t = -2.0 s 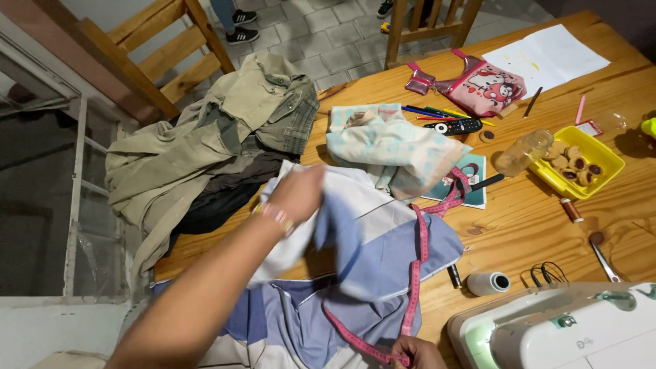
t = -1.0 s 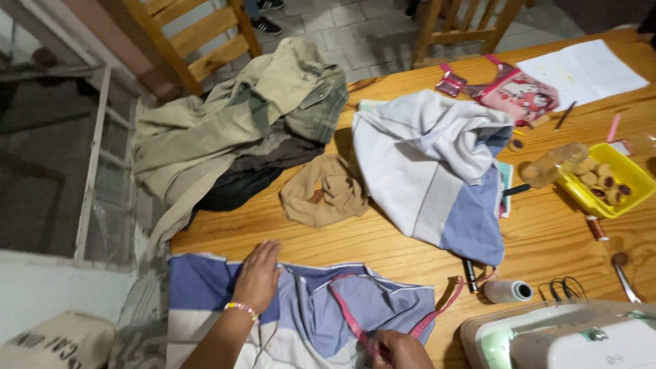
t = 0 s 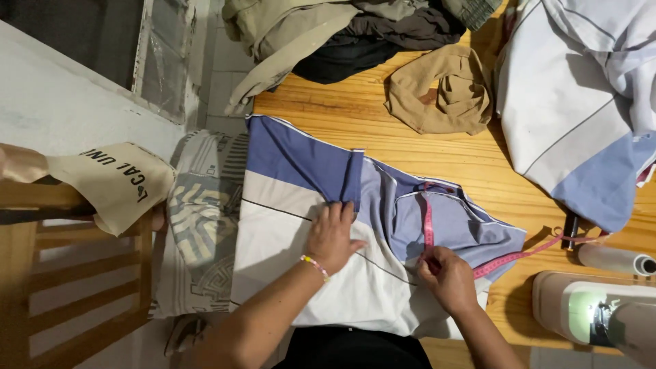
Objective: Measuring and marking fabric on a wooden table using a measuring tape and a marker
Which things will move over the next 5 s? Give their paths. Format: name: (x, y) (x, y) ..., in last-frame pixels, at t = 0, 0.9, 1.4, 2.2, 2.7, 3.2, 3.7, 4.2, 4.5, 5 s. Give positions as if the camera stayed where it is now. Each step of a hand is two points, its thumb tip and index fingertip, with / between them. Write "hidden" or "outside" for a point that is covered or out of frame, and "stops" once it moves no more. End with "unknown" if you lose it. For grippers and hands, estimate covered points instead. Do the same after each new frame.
pink measuring tape: (429, 244) (431, 237) (434, 228) (464, 203) (444, 204) (444, 202) (445, 207) (462, 203) (469, 201) (533, 221)
navy, lavender and white fabric piece: (364, 236) (357, 242) (367, 232) (375, 220) (371, 224) (372, 220) (401, 245) (380, 236) (380, 234) (354, 240)
left hand: (366, 245)/(351, 204) (318, 216)/(312, 219) (350, 269)/(362, 228) (320, 233)/(305, 193) (239, 190)/(247, 217) (224, 200)/(213, 203) (300, 208)/(300, 194) (346, 240)/(327, 192) (357, 265)/(357, 220) (318, 279)/(312, 232)
right hand: (423, 265)/(424, 260) (415, 261)/(417, 258) (419, 254)/(421, 251) (450, 234)/(450, 228) (428, 232)/(430, 229) (427, 231)/(428, 227) (424, 233)/(426, 228) (446, 225)/(447, 221) (459, 222)/(463, 217) (472, 194)/(478, 192)

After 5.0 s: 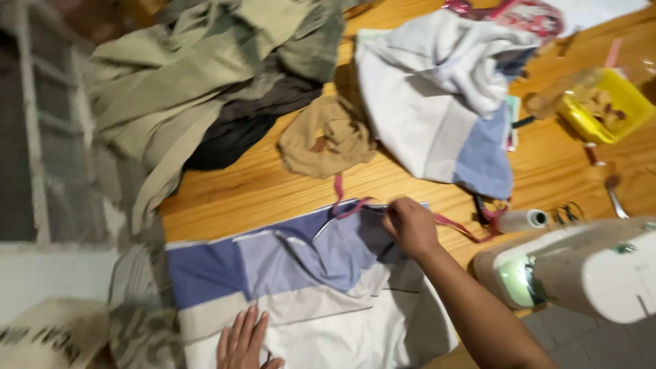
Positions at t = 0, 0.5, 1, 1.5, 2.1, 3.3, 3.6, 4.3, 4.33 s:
pink measuring tape: (443, 220) (430, 158) (377, 196) (384, 208) (340, 201) (343, 202) (349, 208) (400, 200) (402, 202)
navy, lavender and white fabric piece: (313, 297) (330, 272) (355, 257) (353, 222) stops
left hand: (288, 358)/(264, 313) (275, 296)/(272, 286) (322, 239)/(321, 216) (367, 208)/(372, 208) (278, 203)/(279, 201) (274, 210)/(275, 205) (281, 218)/(280, 216) (409, 165)/(396, 162) (414, 163)/(400, 167)
right hand: (387, 217)/(391, 212) (365, 160)/(370, 156) (380, 201)/(378, 196) (387, 210)/(393, 211) (384, 201)/(389, 202) (399, 196)/(398, 197) (401, 203)/(403, 203) (408, 205)/(409, 209) (408, 207)/(411, 211)

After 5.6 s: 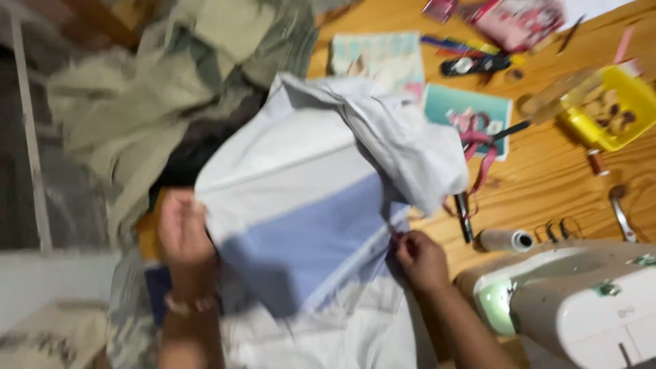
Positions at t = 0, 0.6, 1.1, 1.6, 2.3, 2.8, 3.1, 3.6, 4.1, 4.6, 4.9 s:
pink measuring tape: (474, 169) (459, 184) (461, 215) (448, 216) (448, 200) (446, 195) (426, 202) (465, 141) (451, 156) (429, 164) (450, 201)
light blue and white fabric piece: (323, 184) (320, 180) (338, 171) (333, 177) (310, 172) (277, 161) (275, 168) (288, 166) (278, 297) (300, 268) (297, 271)
left hand: (193, 204)/(202, 212) (265, 267)/(256, 273) (220, 268)/(220, 253) (210, 265)/(203, 254) (82, 246)/(86, 230) (47, 211)/outside (36, 192)/(17, 183) (32, 179)/(32, 177) outside (153, 267)/(136, 261) (270, 241)/(273, 240)
right hand: (399, 246)/(402, 243) (362, 234)/(367, 227) (546, 26)/(546, 22) (405, 241)/(422, 248) (397, 236)/(405, 234) (391, 188)/(398, 190) (359, 230)/(364, 233) (469, 164)/(465, 161) (570, 191)/(562, 166) (420, 196)/(421, 190) (443, 265)/(444, 252)

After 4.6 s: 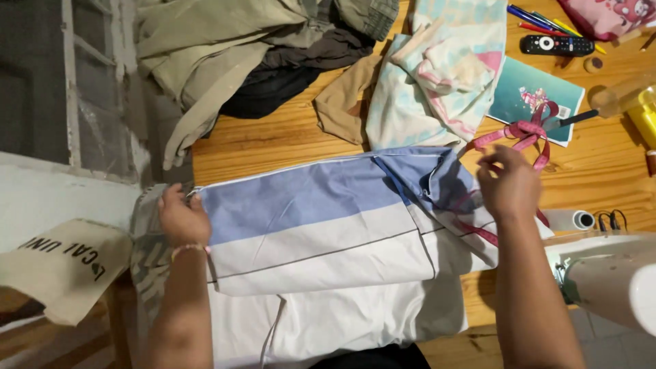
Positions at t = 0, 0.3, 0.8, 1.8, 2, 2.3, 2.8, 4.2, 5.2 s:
pink measuring tape: (502, 136) (527, 172) (505, 172) (537, 242) (452, 260) (484, 225) (469, 224) (398, 233) (391, 233)
light blue and white fabric piece: (343, 220) (349, 220) (351, 221) (382, 292) (349, 250) (343, 242) (321, 261) (351, 262) (349, 266)
left hand: (201, 194)/(186, 184) (327, 186)/(330, 185) (382, 163)/(381, 164) (290, 320)/(296, 305) (287, 228)/(282, 224) (301, 228)/(299, 204) (381, 322)/(392, 262) (334, 243)/(332, 247) (326, 245)/(327, 250)
right hand: (484, 167)/(487, 162) (506, 233)/(508, 221) (457, 197)/(461, 190) (562, 303)/(567, 318) (456, 228)/(462, 236) (423, 226)/(425, 228) (471, 235)/(472, 232) (410, 234)/(412, 231) (412, 231)/(413, 228)

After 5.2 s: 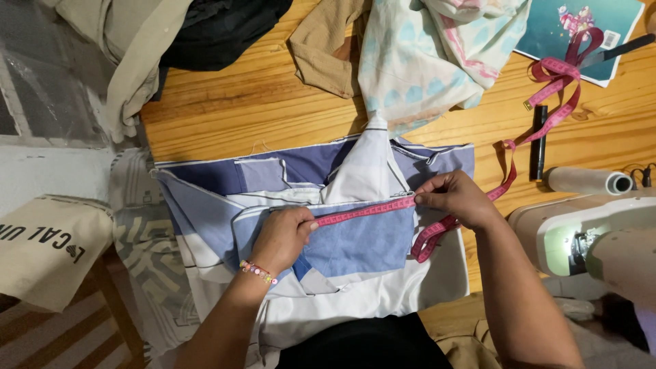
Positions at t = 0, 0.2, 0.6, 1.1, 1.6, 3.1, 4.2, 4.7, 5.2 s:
pink measuring tape: (390, 206) (389, 206) (388, 206) (385, 206) (375, 207) (368, 200) (372, 203) (371, 211) (369, 211)
left hand: (315, 223)/(316, 229) (314, 223)/(316, 228) (307, 226)/(310, 227) (300, 225)/(305, 225) (282, 221)/(281, 217) (280, 219)/(278, 212) (279, 223)/(279, 213) (276, 224)/(275, 221) (270, 224)/(272, 215)
right hand: (414, 202)/(415, 197) (415, 200)/(416, 197) (416, 200)/(416, 195) (415, 200)/(416, 195) (424, 195)/(425, 197) (426, 187)/(427, 188) (425, 197)/(421, 189) (431, 206)/(431, 199) (425, 213)/(427, 186)

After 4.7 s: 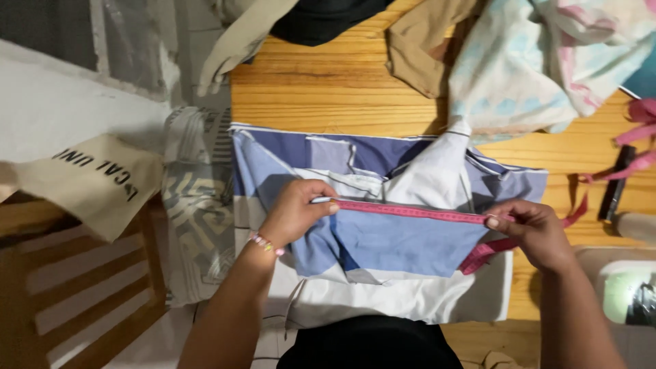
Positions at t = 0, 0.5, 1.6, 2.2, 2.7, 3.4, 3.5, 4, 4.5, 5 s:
right hand: (489, 223)/(490, 217) (484, 229)/(491, 203) (480, 227)/(484, 202) (479, 227)/(487, 206) (482, 223)/(487, 204) (481, 219)/(491, 203) (481, 219)/(492, 203) (480, 218)/(491, 202) (498, 213)/(501, 204) (494, 212)/(498, 201)

